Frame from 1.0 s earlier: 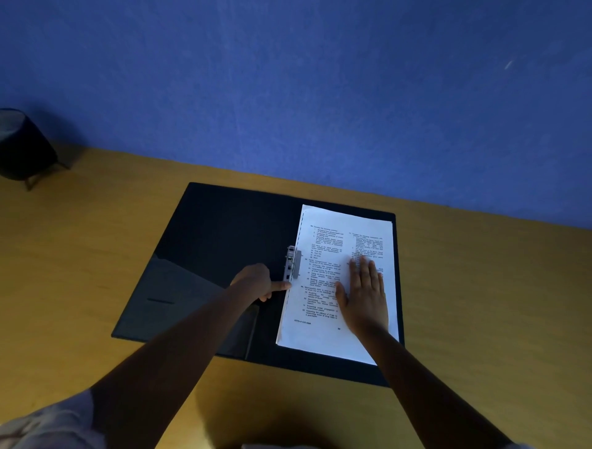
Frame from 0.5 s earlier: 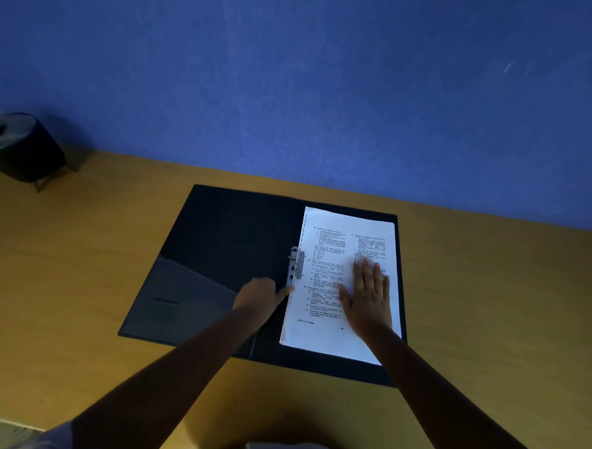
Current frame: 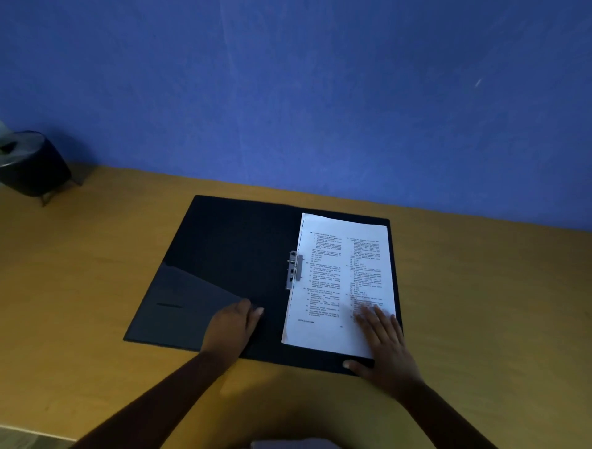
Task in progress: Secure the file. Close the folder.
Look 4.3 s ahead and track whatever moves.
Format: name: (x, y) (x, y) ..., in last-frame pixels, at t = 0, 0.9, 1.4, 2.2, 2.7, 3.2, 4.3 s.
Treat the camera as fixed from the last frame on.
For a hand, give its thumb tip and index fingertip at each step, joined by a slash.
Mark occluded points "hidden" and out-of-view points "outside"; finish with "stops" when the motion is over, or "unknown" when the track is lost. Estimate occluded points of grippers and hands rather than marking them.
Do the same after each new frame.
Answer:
black clip folder: (273, 280) (273, 286) (272, 283) (343, 285) (345, 294) (346, 296) (262, 273)
left hand: (258, 306)/(252, 313) (164, 287)/(134, 291) unknown
right hand: (342, 357)/(356, 314) (359, 326)/(392, 296) (370, 324)/(396, 300) (405, 313)/(400, 307) (403, 315)/(407, 307) (399, 319)/(403, 308) (317, 293)/(320, 280)

